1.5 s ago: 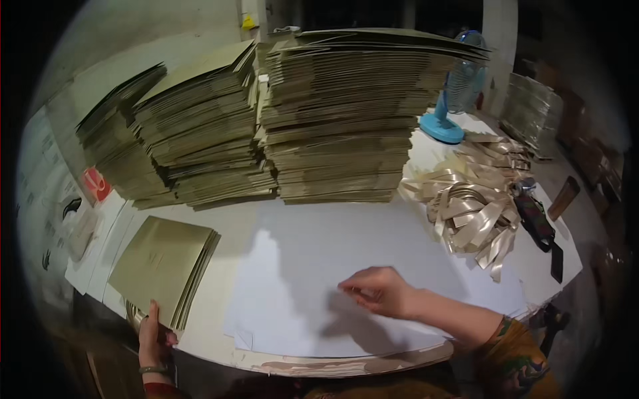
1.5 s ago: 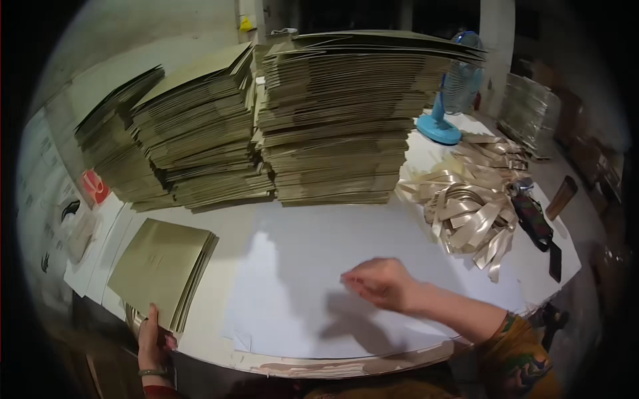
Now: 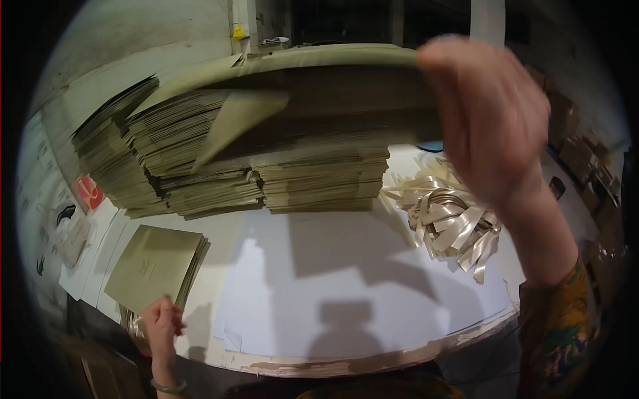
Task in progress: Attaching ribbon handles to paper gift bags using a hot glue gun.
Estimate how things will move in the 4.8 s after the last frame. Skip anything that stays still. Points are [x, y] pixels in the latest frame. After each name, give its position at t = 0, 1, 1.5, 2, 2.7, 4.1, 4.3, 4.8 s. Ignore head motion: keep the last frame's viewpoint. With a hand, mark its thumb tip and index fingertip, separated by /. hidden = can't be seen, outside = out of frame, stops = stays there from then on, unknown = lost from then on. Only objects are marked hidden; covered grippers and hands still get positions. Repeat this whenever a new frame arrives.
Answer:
gold paper gift bag: [319, 100] [345, 280] [342, 277] [334, 277] [337, 279] [327, 273] stops
champagne satin ribbon: hidden hidden hidden hidden hidden [509, 259] [513, 263] [461, 297]
left hand: [165, 296]/[179, 314] [277, 306]/[274, 298] [346, 326]/[347, 317] [330, 308]/[329, 298] [319, 331]/[312, 312] [320, 336]/[317, 298] [330, 338]/[316, 298] [328, 335]/[316, 310]
right hand: [440, 69]/[430, 55] [385, 333]/[375, 318] [377, 327]/[366, 311] [345, 323]/[346, 310] [376, 357]/[363, 345] [524, 258]/[521, 259] [500, 287]/[500, 278] [391, 339]/[391, 346]

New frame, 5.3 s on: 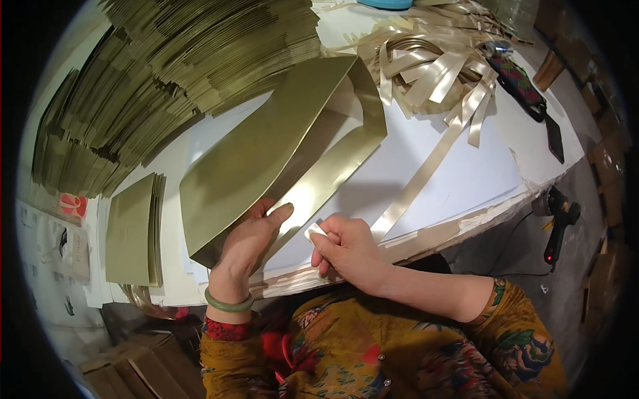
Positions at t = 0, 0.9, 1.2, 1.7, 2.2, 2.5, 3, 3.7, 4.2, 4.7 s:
gold paper gift bag: [280, 160] [285, 158] [287, 157] [295, 159] [294, 156] [297, 161] [291, 155] [291, 160] [291, 157] [294, 153]
champagne satin ribbon: [419, 180] [413, 187] [412, 190] [405, 197] [401, 198] [402, 197] [404, 192] [405, 197] [413, 244] [420, 307]
left hand: [284, 207]/[280, 217] [295, 201]/[278, 202] [296, 201]/[279, 204] [311, 206]/[290, 203] [304, 203]/[288, 204] [312, 209]/[290, 202] [311, 203]/[297, 202] [313, 216]/[297, 199] [311, 209]/[287, 196] [313, 210]/[282, 211]
right hand: [312, 236]/[318, 251] [299, 234]/[305, 244] [301, 234]/[302, 246] [292, 240]/[299, 254] [297, 239]/[299, 254] [302, 233]/[301, 252] [298, 233]/[292, 253] [300, 243]/[289, 256] [342, 298]/[355, 298] [505, 358]/[507, 347]

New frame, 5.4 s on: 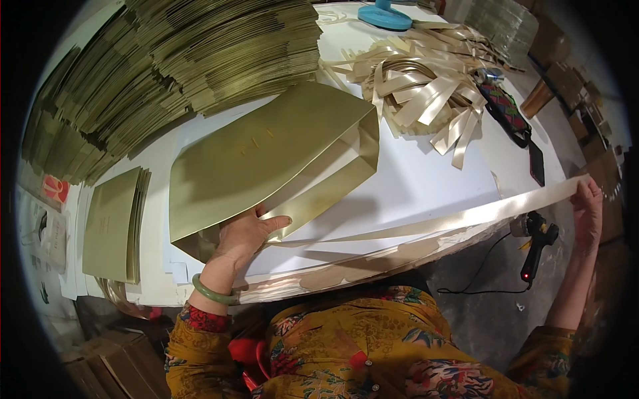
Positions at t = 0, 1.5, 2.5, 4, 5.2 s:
champagne satin ribbon: [434, 224] [338, 314] [339, 312] [337, 312] [346, 311]
left hand: [286, 221]/[258, 225] [331, 203]/[320, 189] [329, 191]/[320, 176] [326, 200]/[311, 177] [308, 233]/[293, 197]
right hand: [578, 186]/[575, 181] [351, 204]/[351, 208] [334, 213]/[331, 214] [332, 224]/[328, 217] [358, 210]/[360, 207]

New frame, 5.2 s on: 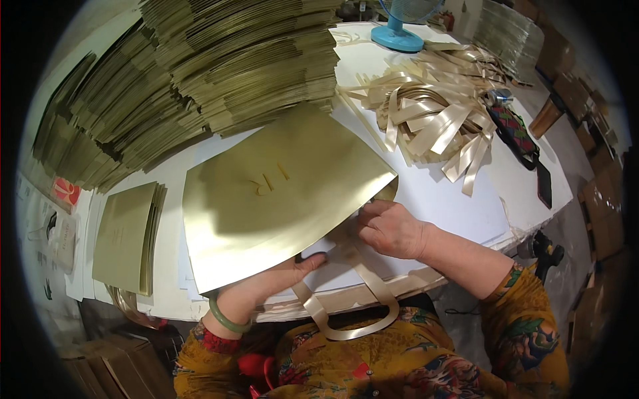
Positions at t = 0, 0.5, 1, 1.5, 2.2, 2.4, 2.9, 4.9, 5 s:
gold paper gift bag: [285, 195] [288, 197] [290, 201] [293, 201] [295, 201] [292, 204] [291, 207] [293, 206] [295, 203]
black and yellow hot glue gun: [545, 253] [545, 253] [545, 253] [538, 257] [490, 263] [443, 274] [411, 275] [415, 282] [416, 280]
left hand: [321, 258]/[307, 223] [333, 276]/[331, 243] [323, 280]/[343, 254] [338, 265]/[347, 250] [337, 248]/[338, 244] [332, 246]/[333, 242] [336, 250]/[336, 245] [296, 306]/[297, 294] [287, 309]/[291, 300]
right hand: [369, 237]/[371, 234] [391, 274]/[380, 259] [511, 260]/[509, 254] [521, 275]/[526, 278] [485, 318]/[472, 279] [442, 329]/[429, 289] [407, 321]/[406, 293] [414, 320]/[416, 305] [413, 322]/[417, 303]

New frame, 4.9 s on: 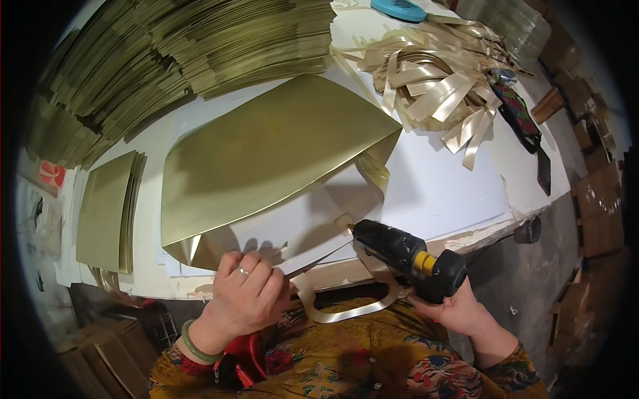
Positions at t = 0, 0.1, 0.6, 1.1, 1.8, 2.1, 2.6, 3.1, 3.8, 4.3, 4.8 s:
black and yellow hot glue gun: [411, 259] [412, 258] [358, 272] [363, 276] [369, 275] [355, 270] [368, 263] [364, 273] [416, 268] [399, 279] [380, 282]
left hand: [280, 282]/[280, 269] [270, 285]/[274, 275] [283, 278]/[284, 270] [285, 279]/[284, 269] [285, 278]/[285, 270] [284, 277]/[284, 270] [281, 283]/[291, 265] [282, 283]/[289, 267] [272, 272]/[277, 262] [345, 322]/[350, 311] [399, 340]/[399, 310]
right hand: [408, 302]/[411, 284] [408, 303]/[412, 283] [371, 321]/[372, 289] [378, 321]/[381, 291] [381, 318]/[383, 293] [376, 309]/[377, 282] [385, 313]/[383, 284] [382, 312]/[380, 290] [414, 314]/[411, 281] [388, 325]/[383, 291] [365, 337]/[365, 301]

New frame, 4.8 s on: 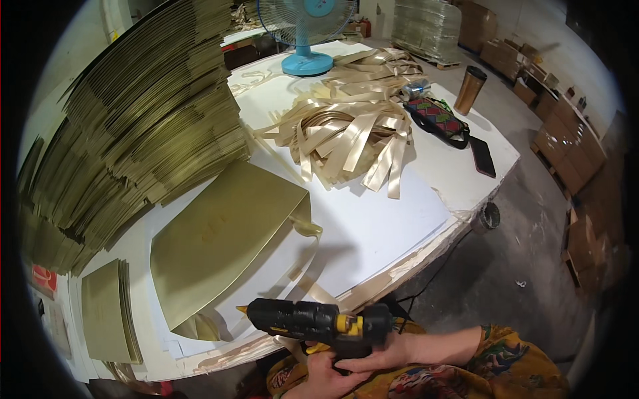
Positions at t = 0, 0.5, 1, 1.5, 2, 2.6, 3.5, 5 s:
black and yellow hot glue gun: [321, 324] [306, 320] [304, 311] [316, 306] [307, 306] [300, 302] [305, 304] [339, 296]
translucent glue stick: hidden hidden [321, 181] [345, 218] [388, 262] [442, 257] [436, 268] [443, 281]
left hand: [374, 365]/[364, 340] [367, 348]/[352, 337] [366, 346]/[344, 339] [372, 344]/[351, 334] [365, 342]/[346, 336] [362, 336]/[350, 329] [366, 336]/[355, 329] [382, 343]/[366, 323]
right hand: [341, 370]/[330, 341] [341, 205]/[341, 197] [327, 194]/[334, 196] [345, 229]/[358, 223] [397, 302]/[394, 294] [422, 267]/[419, 261] [423, 277]/[421, 269] [367, 344]/[356, 307]

